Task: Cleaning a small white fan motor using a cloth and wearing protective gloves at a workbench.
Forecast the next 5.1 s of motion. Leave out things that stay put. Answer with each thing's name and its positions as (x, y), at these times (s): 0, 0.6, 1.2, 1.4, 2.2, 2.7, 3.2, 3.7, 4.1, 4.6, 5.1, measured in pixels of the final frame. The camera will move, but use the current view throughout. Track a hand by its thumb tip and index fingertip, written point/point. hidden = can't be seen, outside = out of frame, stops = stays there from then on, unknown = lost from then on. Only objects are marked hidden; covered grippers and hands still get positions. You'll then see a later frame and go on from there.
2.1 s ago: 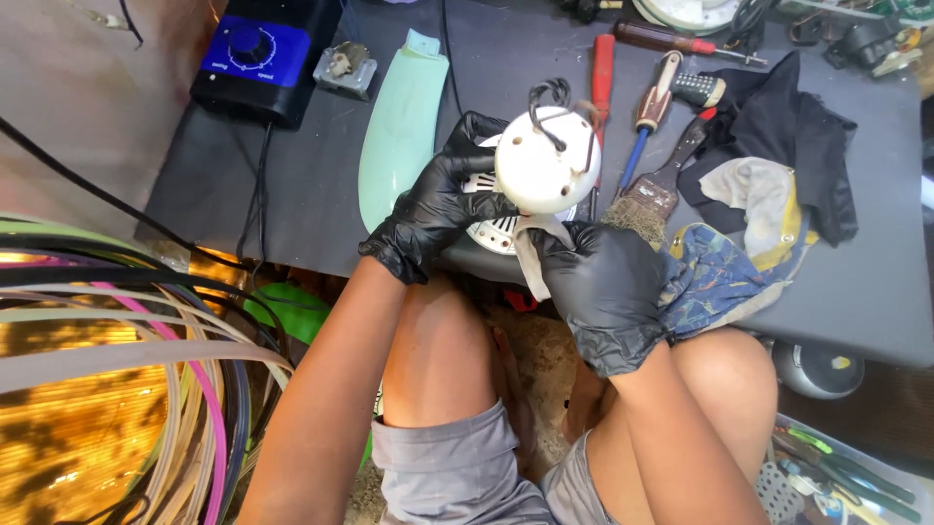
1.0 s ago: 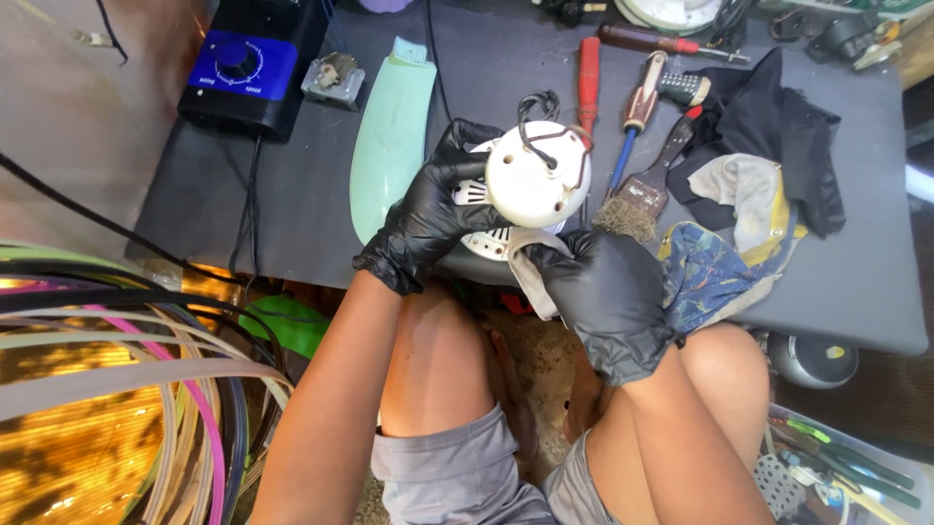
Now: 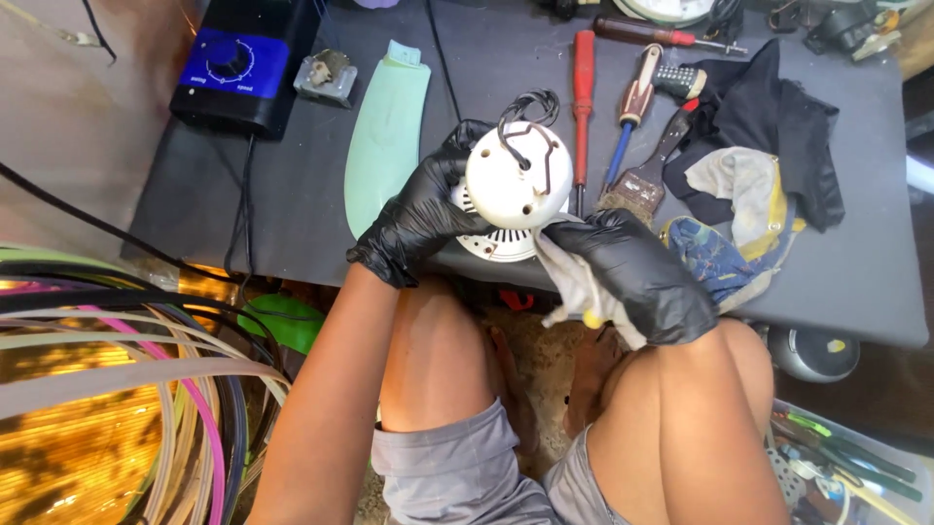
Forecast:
light gray wiping cloth: (575, 280) (582, 279) (573, 271) (562, 266) (567, 264) (571, 267) (541, 261) (523, 260) (514, 256) (516, 271) (530, 272)
right hand: (551, 221)/(550, 253) (538, 219)/(541, 257) (531, 230)/(541, 267) (531, 220)/(532, 242) (527, 222)/(532, 238) (545, 226)/(553, 239) (538, 237)/(551, 245) (519, 235)/(539, 255) (494, 235)/(525, 271) (545, 224)/(564, 239) (540, 246)/(539, 248)

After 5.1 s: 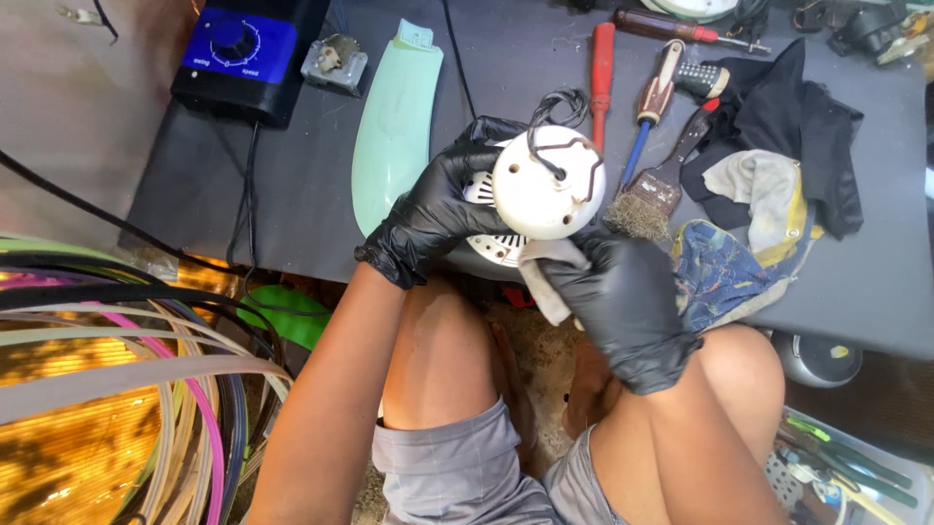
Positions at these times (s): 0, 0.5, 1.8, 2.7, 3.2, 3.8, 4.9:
light gray wiping cloth: (543, 274) (548, 274) (556, 276) (559, 268) (556, 264) (567, 269) (576, 258)
right hand: (554, 248)/(553, 250) (546, 246)/(557, 276) (544, 260)/(575, 255) (556, 241)/(567, 257) (549, 225)/(558, 237) (564, 240)/(571, 233) (553, 218)/(572, 194)

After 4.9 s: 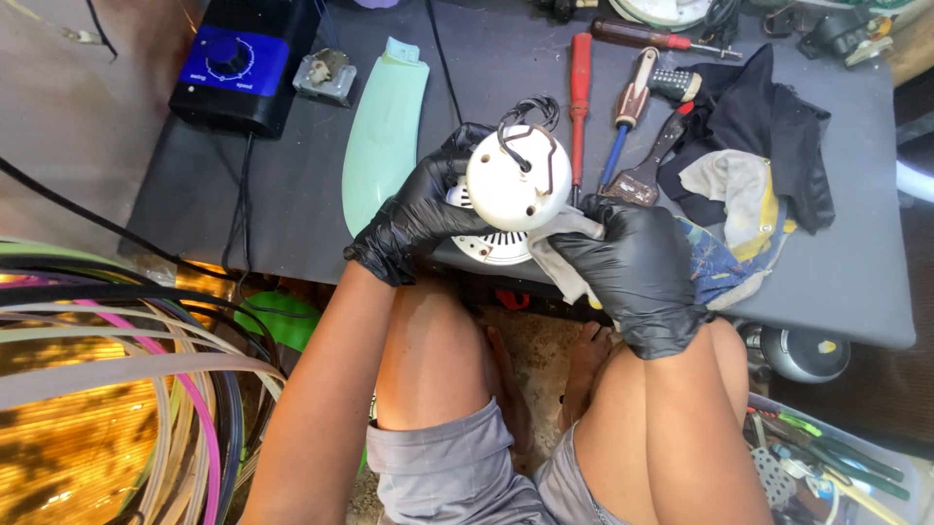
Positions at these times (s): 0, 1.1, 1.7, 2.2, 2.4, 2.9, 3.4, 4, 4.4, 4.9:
small white fan motor: (512, 191) (512, 194) (510, 191) (510, 187) (510, 180) (518, 172) (521, 177) (517, 184) (512, 201) (503, 181)
light gray wiping cloth: (555, 254) (558, 257) (575, 245) (562, 246) (558, 243) (545, 242) (531, 240) (530, 237) (540, 239) (549, 217)
left hand: (506, 220)/(504, 166) (502, 223)/(507, 166) (501, 228)/(511, 165) (503, 223)/(503, 166) (506, 213)/(499, 155) (515, 202)/(503, 143) (513, 203)/(505, 144) (503, 219)/(491, 168) (486, 228)/(479, 186) (492, 208)/(477, 156)
right hand: (532, 217)/(550, 194) (540, 217)/(560, 201) (575, 222)/(590, 221) (565, 211)/(575, 200) (552, 211)/(572, 177) (557, 207)/(572, 184) (538, 237)/(546, 207) (539, 229)/(565, 207) (545, 201)/(571, 190) (550, 180)/(563, 182)

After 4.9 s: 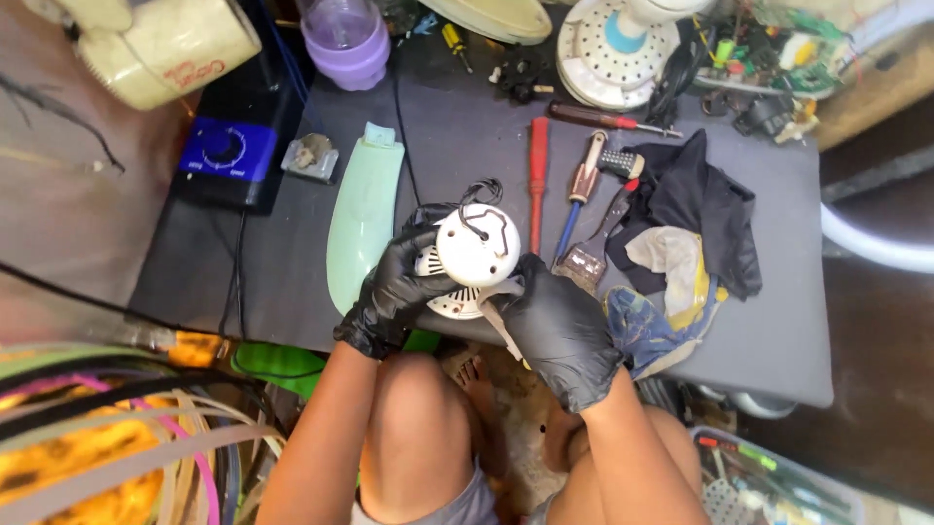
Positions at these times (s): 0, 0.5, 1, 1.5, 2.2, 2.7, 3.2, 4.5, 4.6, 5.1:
light gray wiping cloth: (498, 311) (520, 293) (518, 292) (515, 300) (510, 304) (505, 307) (508, 313) (500, 307) (495, 306) (512, 294)
left hand: (460, 280)/(447, 233) (473, 281)/(464, 229) (476, 279)/(467, 230) (472, 281)/(466, 233) (474, 271)/(466, 226) (472, 274)/(466, 233) (471, 279)/(463, 233) (476, 279)/(462, 230) (478, 272)/(461, 226) (483, 271)/(459, 231)
right hand: (495, 283)/(511, 276) (522, 275)/(535, 270) (515, 276)/(525, 264) (509, 280)/(519, 256) (498, 284)/(518, 264) (492, 274)/(518, 257) (497, 288)/(512, 262) (505, 290)/(518, 265) (492, 293)/(514, 270) (504, 274)/(519, 268)

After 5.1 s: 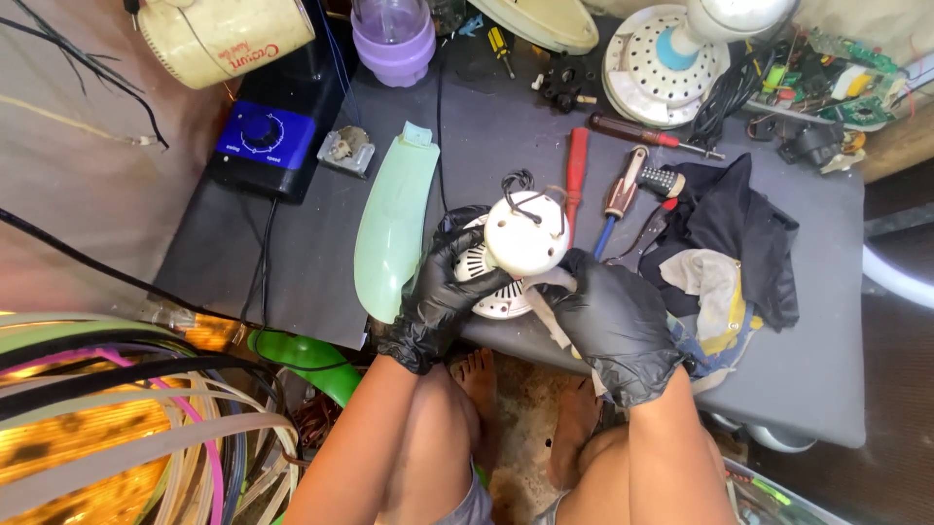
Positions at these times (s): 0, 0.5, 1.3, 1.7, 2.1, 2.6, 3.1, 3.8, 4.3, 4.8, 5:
light gray wiping cloth: (544, 302) (547, 300) (557, 301) (555, 310) (546, 313) (557, 314) (545, 300) (544, 300) (542, 301) (529, 317) (528, 318)
left hand: (514, 276)/(493, 233) (515, 278)/(492, 230) (494, 295)/(479, 253) (497, 260)/(486, 233) (498, 267)/(470, 249) (510, 291)/(486, 229) (514, 280)/(475, 218) (502, 275)/(475, 216) (513, 288)/(483, 222) (501, 300)/(480, 219) (510, 304)/(491, 216)
right hand: (539, 281)/(553, 276) (544, 285)/(562, 273) (561, 276)/(574, 271) (549, 273)/(577, 247) (533, 259)/(560, 230) (553, 253)/(568, 231) (545, 293)/(558, 298) (544, 290)/(555, 302) (539, 292)/(531, 262) (519, 302)/(514, 272) (518, 314)/(514, 282)

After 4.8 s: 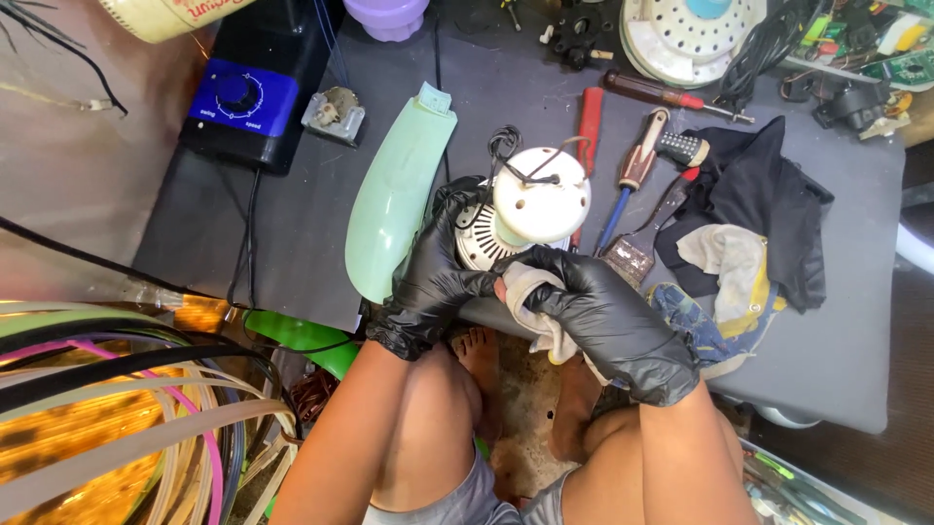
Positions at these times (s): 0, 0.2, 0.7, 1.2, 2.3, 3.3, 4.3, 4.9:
light gray wiping cloth: (534, 302) (533, 303) (555, 272) (554, 267) (535, 272) (536, 270) (542, 274) (568, 304)
left hand: (504, 282)/(481, 192) (513, 288)/(493, 189) (514, 252)/(488, 182) (512, 251)/(485, 188) (500, 259)/(488, 207) (500, 261)/(489, 194) (489, 247)/(478, 188) (486, 236)/(482, 199)
right hand: (524, 287)/(519, 252) (523, 299)/(518, 263) (550, 274)/(550, 244) (539, 265)/(563, 241) (530, 267)/(549, 281) (511, 248)/(514, 239) (519, 262)/(515, 254) (568, 260)/(555, 249)

